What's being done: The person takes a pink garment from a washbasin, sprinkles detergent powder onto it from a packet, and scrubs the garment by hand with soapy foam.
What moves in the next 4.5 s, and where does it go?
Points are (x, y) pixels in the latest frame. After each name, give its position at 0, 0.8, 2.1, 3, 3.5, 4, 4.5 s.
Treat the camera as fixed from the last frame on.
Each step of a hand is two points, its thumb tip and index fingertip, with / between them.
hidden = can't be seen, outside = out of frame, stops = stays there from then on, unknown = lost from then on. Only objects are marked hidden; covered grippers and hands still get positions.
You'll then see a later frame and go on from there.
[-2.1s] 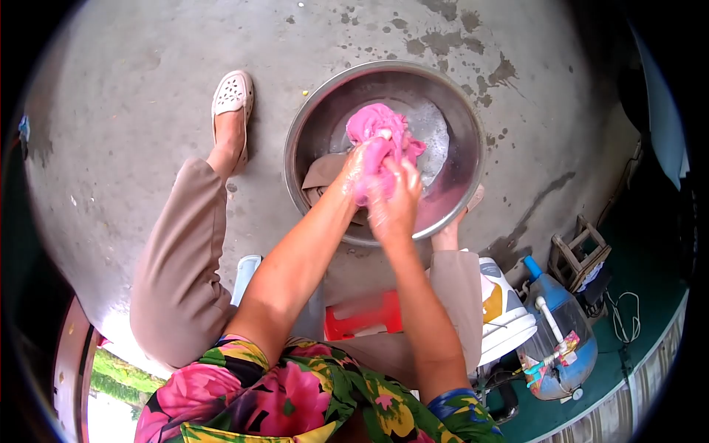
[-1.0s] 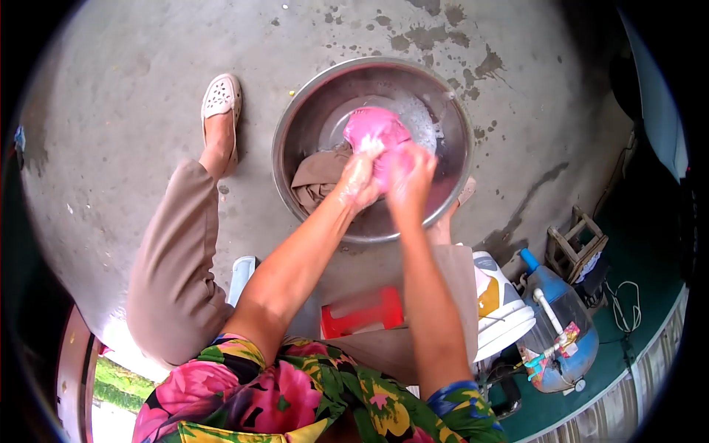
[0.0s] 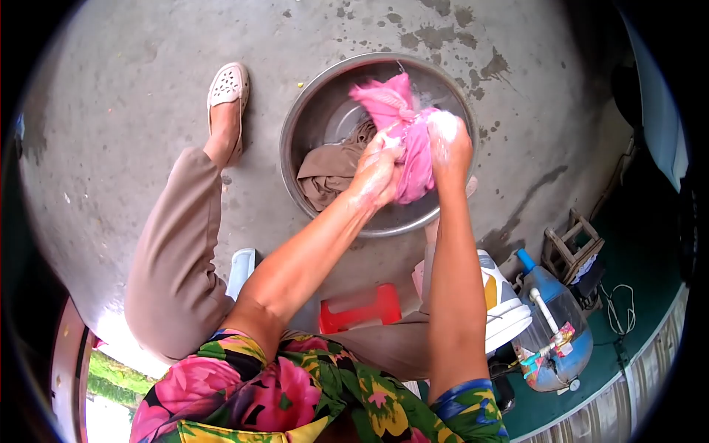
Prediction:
pink garment: (403, 133) (370, 145) (380, 157) (386, 146) (369, 128) (403, 165) (478, 344)
left hand: (404, 140)/(408, 122) (374, 141)/(374, 120) (375, 130)/(383, 119) (356, 104)/(377, 103) (357, 115)/(363, 110) (378, 118)/(392, 115) (492, 365)/(491, 319)
right hand: (427, 128)/(440, 120) (368, 161)/(383, 142) (388, 133)/(397, 110) (432, 148)/(429, 138) (341, 166)/(349, 146) (427, 163)/(428, 149) (543, 345)/(546, 319)

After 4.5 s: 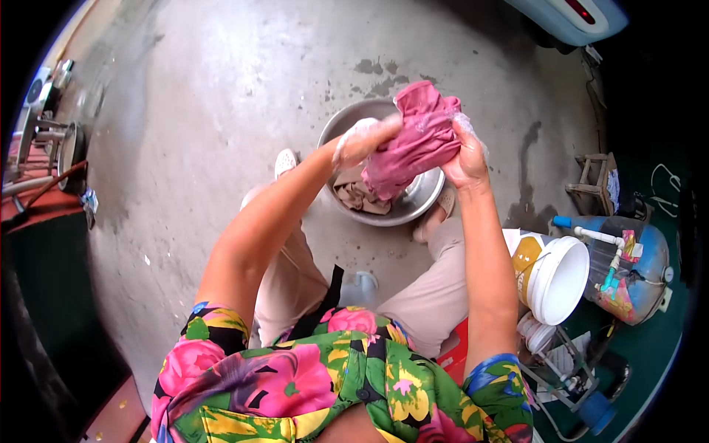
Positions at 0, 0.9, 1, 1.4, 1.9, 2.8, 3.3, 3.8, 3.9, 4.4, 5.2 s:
pink garment: (412, 140) (392, 132) (411, 142) (417, 139) (412, 125) (416, 124) (398, 111) (416, 121) (409, 120) (396, 119) (392, 135)
left hand: (401, 121)/(412, 130) (380, 102)/(394, 117) (410, 111)/(419, 117) (409, 104)/(421, 111) (381, 80)/(393, 88) (424, 115)/(430, 111) (395, 87)/(407, 87) (414, 114)/(426, 113) (405, 102)/(420, 103) (404, 109)/(418, 113) (382, 87)/(386, 86)
right hand: (454, 118)/(434, 106) (385, 128)/(397, 119) (410, 111)/(422, 102) (425, 106)/(435, 100) (447, 104)/(448, 102) (422, 103)/(431, 95) (393, 119)/(399, 101) (435, 94)/(445, 84) (421, 99)/(433, 87) (396, 105)/(400, 108) (418, 135)/(418, 132)

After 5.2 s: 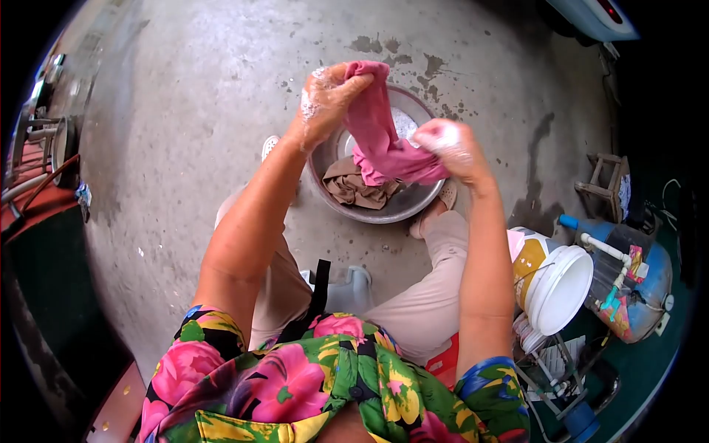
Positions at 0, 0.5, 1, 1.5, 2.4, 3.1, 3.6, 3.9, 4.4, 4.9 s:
pink garment: (382, 138) (405, 125) (404, 124) (391, 122) (384, 139) (346, 133) (342, 138) (336, 145) (325, 160) (358, 145)
left hand: (369, 78)/(375, 76) (366, 67)/(377, 74) (381, 73)/(394, 86) (382, 75)/(397, 80) (336, 91)/(362, 94) (358, 118)/(378, 115) (382, 141)/(390, 143) (368, 125)/(378, 130) (363, 130)/(365, 140) (383, 143)/(396, 139)
right hand: (415, 138)/(416, 133) (478, 105)/(465, 103) (431, 100)/(428, 86) (403, 97)/(407, 91) (420, 89)/(418, 91) (373, 138)/(380, 134) (369, 145)/(386, 144) (333, 162)/(349, 156) (329, 172)/(364, 138) (392, 127)/(409, 127)

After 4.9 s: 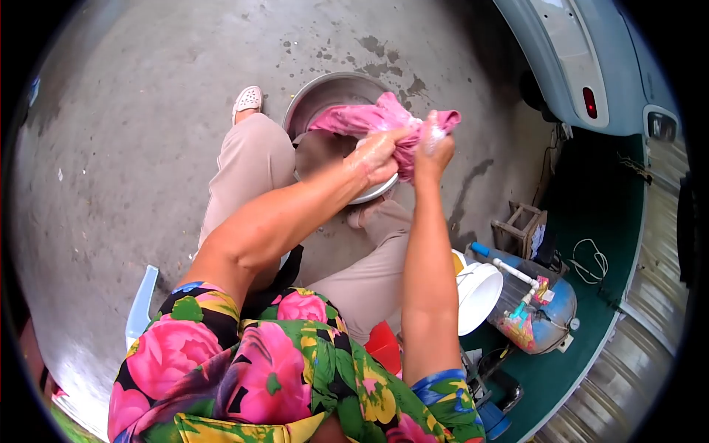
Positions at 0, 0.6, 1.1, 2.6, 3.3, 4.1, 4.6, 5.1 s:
pink garment: (383, 122) (371, 108) (368, 119) (382, 133) (387, 135) (392, 131) (410, 141) (382, 126)
left hand: (413, 129)/(423, 130) (401, 115)/(411, 120) (401, 124)/(405, 129) (369, 98)/(400, 114) (407, 143)/(412, 140) (407, 133)/(415, 131) (399, 106)/(416, 111) (402, 131)/(406, 129)
right hand: (418, 121)/(425, 126) (394, 132)/(402, 134) (387, 153)/(395, 144) (376, 157)/(394, 139) (423, 128)/(428, 124) (426, 131)/(433, 131) (437, 145)/(432, 131) (403, 133)/(415, 130)

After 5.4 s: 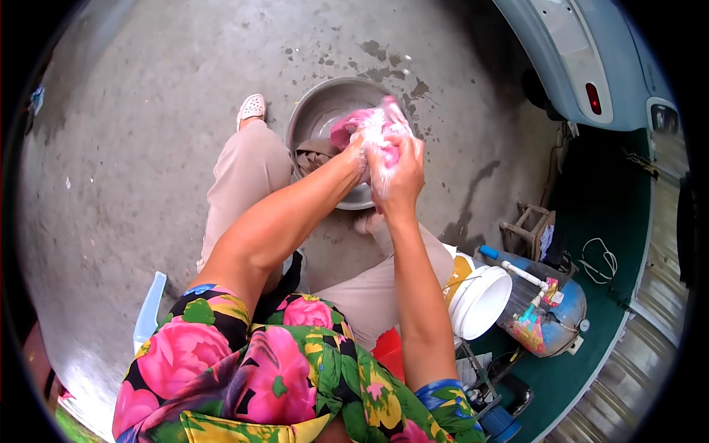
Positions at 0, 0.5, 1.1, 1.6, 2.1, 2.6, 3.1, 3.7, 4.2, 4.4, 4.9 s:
pink garment: (377, 128) (391, 144) (360, 138) (381, 123) (372, 133) (393, 132) (376, 136) (387, 128) (387, 128) (389, 133) (375, 148)
left hand: (388, 125)/(397, 130) (405, 134)/(415, 133) (374, 101)/(398, 127) (396, 124)/(400, 121) (391, 132)/(396, 133) (408, 128)/(419, 130) (378, 104)/(394, 118) (405, 131)/(407, 128) (404, 121)/(413, 123) (403, 124)/(412, 125) (371, 94)/(389, 104)
right hand: (386, 143)/(397, 135) (425, 137)/(424, 145) (390, 139)/(399, 136) (400, 141)/(407, 136) (379, 136)/(384, 132) (435, 132)/(423, 140) (375, 166)/(386, 153) (414, 129)/(425, 128) (393, 139)/(402, 132) (412, 131)/(414, 130) (369, 175)/(389, 157)

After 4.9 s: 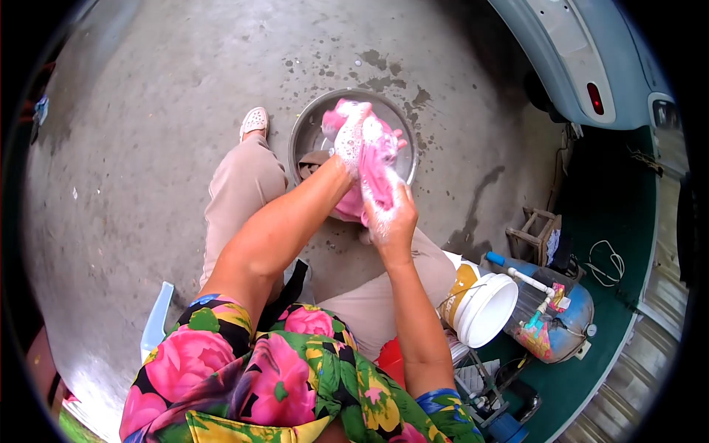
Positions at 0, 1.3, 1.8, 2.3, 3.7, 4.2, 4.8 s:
pink garment: (372, 162) (388, 163) (379, 148) (419, 156) (368, 167) (350, 154) (363, 155)
left hand: (367, 107)/(386, 116) (399, 143)/(410, 143) (395, 132)/(400, 124) (406, 177)/(406, 165) (368, 88)/(401, 109) (370, 147)/(394, 147) (379, 138)/(396, 139)
right hand: (367, 190)/(386, 171) (410, 127)/(435, 124) (389, 139)/(411, 129) (466, 143)/(452, 136) (386, 136)/(397, 117) (364, 175)/(380, 161) (391, 152)/(410, 141)

